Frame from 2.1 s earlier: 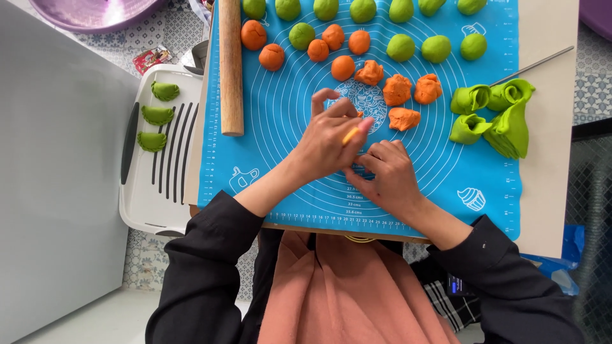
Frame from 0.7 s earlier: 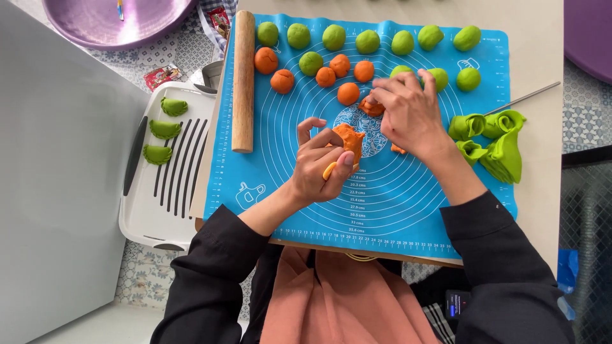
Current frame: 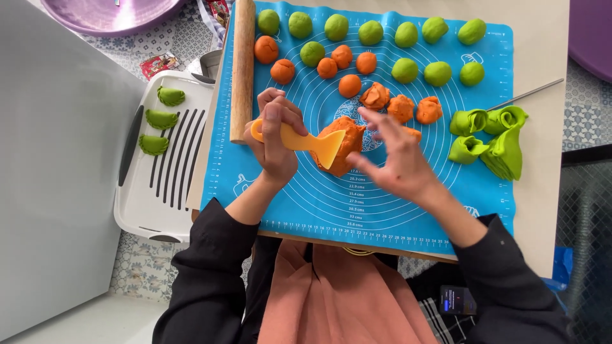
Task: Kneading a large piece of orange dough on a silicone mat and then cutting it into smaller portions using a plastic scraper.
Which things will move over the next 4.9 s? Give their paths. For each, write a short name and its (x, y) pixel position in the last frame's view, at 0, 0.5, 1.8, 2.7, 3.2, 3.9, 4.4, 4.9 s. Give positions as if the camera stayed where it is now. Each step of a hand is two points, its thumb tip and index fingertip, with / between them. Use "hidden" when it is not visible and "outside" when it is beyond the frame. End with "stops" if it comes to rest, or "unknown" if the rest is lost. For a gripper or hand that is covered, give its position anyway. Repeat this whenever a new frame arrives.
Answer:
yellow plastic scraper: (301, 142) (277, 127) (321, 127) (336, 139) (347, 139) (327, 143) (338, 143) (333, 143)
large lump of orange dough: (339, 145) (328, 167) (343, 142) (359, 147) (359, 143) (347, 150) (358, 145) (357, 148)
left hand: (267, 113)/(302, 134) (223, 106)/(270, 120) (280, 84)/(314, 110) (352, 124)/(352, 138) (362, 125)/(359, 133) (303, 113)/(325, 136) (353, 127)/(353, 137) (350, 127)/(350, 140)
right hand: (353, 154)/(357, 109) (323, 195)/(333, 172) (361, 143)/(366, 129) (349, 148)/(353, 130) (350, 149)/(352, 132) (356, 154)/(356, 130) stops

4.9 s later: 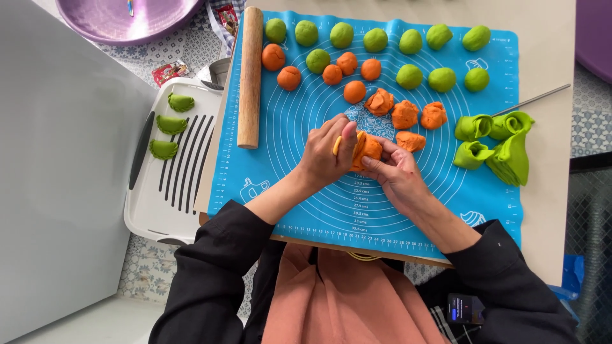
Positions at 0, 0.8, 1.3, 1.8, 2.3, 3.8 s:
yellow plastic scraper: (337, 146) (329, 157) (331, 161) (336, 164) (363, 170) (341, 161)
large lump of orange dough: (361, 151) (347, 153) (348, 152) (351, 147) (341, 140) (354, 140)
left hand: (354, 131)/(354, 143) (310, 143)/(329, 161) (333, 152)/(345, 165) (335, 154)/(343, 170) (376, 156)/(371, 159) (359, 145)/(358, 155)
right hand: (360, 158)/(358, 135) (356, 150)/(358, 140) (363, 152)/(361, 140) (352, 172)/(363, 144) (356, 167)/(371, 138) (354, 171)/(368, 135)

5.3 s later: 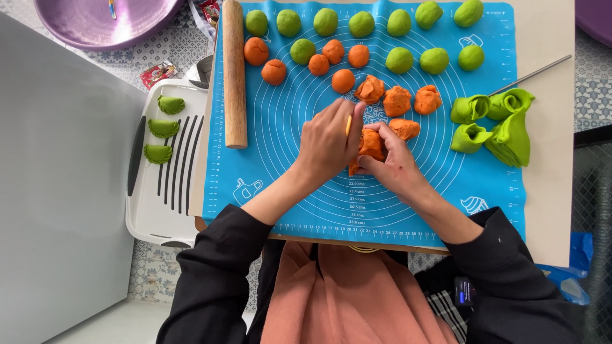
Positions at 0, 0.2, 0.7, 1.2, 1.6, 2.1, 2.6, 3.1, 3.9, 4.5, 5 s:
yellow plastic scraper: (349, 125) (335, 130) (290, 114) (287, 114) (287, 116) (283, 116) (210, 92) (244, 107) (249, 105) (284, 114) (301, 137)
large lump of orange dough: (358, 149) (328, 144) (328, 144) (328, 144) (328, 144) (328, 144) (328, 144) (328, 144) (341, 123) (326, 142) (326, 142)
small piece of orange dough: hidden (366, 151) (382, 162) (387, 151) (385, 144) (395, 176) (319, 75) (285, 92) stops
left hand: (364, 113)/(356, 123) (341, 101)/(343, 122) (250, 71)/(276, 99) (245, 71)/(273, 98) (252, 76)/(277, 99) (245, 74)/(269, 99) (153, 76)/(180, 86) (193, 71)/(227, 94) (199, 69)/(224, 90) (255, 64)/(276, 71) (258, 86)/(278, 128)
right hand: (355, 159)/(353, 132) (361, 152)/(353, 129) (385, 123)/(362, 143) (406, 119)/(375, 147) (394, 123)/(368, 134) (391, 121)/(397, 172) (316, 92)/(323, 62) (314, 133)/(306, 96) (340, 142)/(363, 89) (342, 151)/(362, 151) (325, 159)/(349, 176)

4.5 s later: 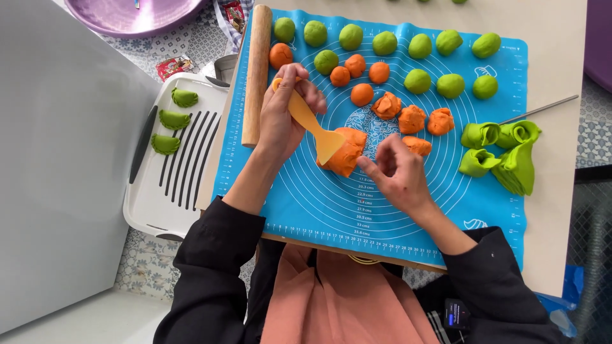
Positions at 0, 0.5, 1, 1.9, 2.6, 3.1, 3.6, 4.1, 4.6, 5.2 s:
yellow plastic scraper: (308, 119) (323, 143) hidden hidden (347, 168) (322, 140) (332, 157) (335, 156) (337, 155) (325, 137)
large lump of orange dough: (342, 151) (343, 151) (354, 164) (334, 149) (333, 172) (342, 152) stops
small piece of orange dough: hidden hidden hidden hidden hidden (352, 177) (353, 180) (358, 185) (352, 181) (376, 174)
left hand: (287, 68)/(306, 78) (289, 90)/(302, 132) (403, 101)/(380, 131) (391, 122)/(374, 154) (370, 119)/(357, 147) (305, 85)/(299, 116) (324, 112)/(325, 141) (376, 135)/(366, 159) (343, 102)/(331, 126) (309, 78)/(306, 106)
right hand: (357, 161)/(376, 163) (340, 167)/(360, 187) (345, 163)/(365, 187) (348, 163)/(366, 186) (335, 182)/(362, 196) (348, 180)/(376, 185) (338, 190)/(365, 181) (337, 186)/(364, 186) (342, 188)/(353, 169) (381, 166)/(364, 167)

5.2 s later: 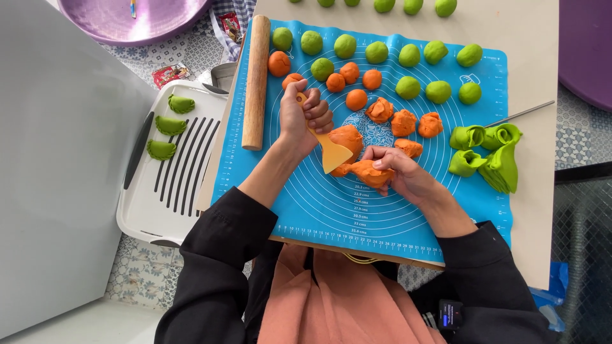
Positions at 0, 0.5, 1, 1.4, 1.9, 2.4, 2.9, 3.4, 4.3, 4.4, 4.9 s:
yellow plastic scraper: (322, 139) (331, 150) (320, 138) (310, 128) (268, 106) (275, 110) stops
large lump of orange dough: (344, 143) (344, 143) (344, 143) (344, 143) (344, 143) (344, 143) (344, 143) (344, 143) (344, 143) (344, 143) (342, 160)
small piece of orange dough: (371, 173) (363, 184) (375, 190) (396, 157) (402, 172) (371, 157) (386, 166) (402, 167) (324, 113) stops
left hand: (307, 82)/(304, 108) (315, 97)/(312, 124) (373, 143)/(362, 170) (290, 73)/(286, 102) (227, 69)/(235, 91) (234, 70)/(241, 92) (237, 70)/(243, 92) stops
right hand: (376, 165)/(360, 167) (362, 176)/(355, 178) (368, 173)/(364, 179) (403, 143)/(389, 152) (401, 130)/(398, 178) (371, 169)/(362, 140) (393, 137)/(383, 157) (418, 126)/(398, 167) (318, 116)/(324, 100) (321, 118)/(327, 105) (349, 178)/(334, 144)

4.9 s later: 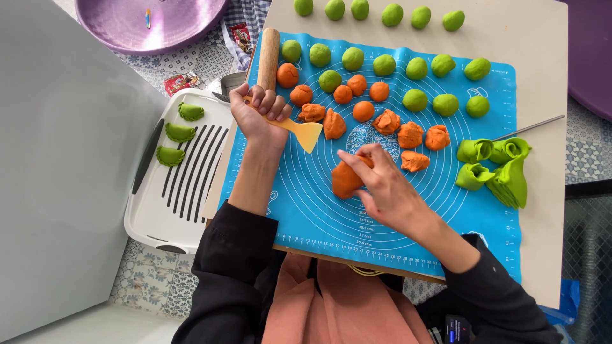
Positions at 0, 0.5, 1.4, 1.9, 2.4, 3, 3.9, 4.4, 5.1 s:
yellow plastic scraper: (285, 123) (300, 130) hidden hidden (339, 151) (346, 157) (345, 153) (345, 150) (339, 165)
large lump of orange dough: (350, 176) (348, 159) (364, 167) (345, 157) (355, 162) (360, 167) (354, 165) (355, 168) (359, 169)
left hand: (249, 85)/(255, 106) (261, 85)/(266, 112) (359, 139)/(350, 168) (385, 147)/(377, 176) (317, 103)/(315, 129) (321, 120)/(323, 148) (382, 130)/(373, 159) (336, 102)/(331, 129) (345, 117)/(338, 140)
right hand: (356, 190)/(341, 156) (347, 171)/(362, 142) (352, 172)/(381, 136) (356, 170)/(379, 134) (357, 174)/(377, 137) (371, 164)/(367, 151) (368, 168)/(386, 133) (372, 171)/(380, 139) (371, 171)/(380, 138)

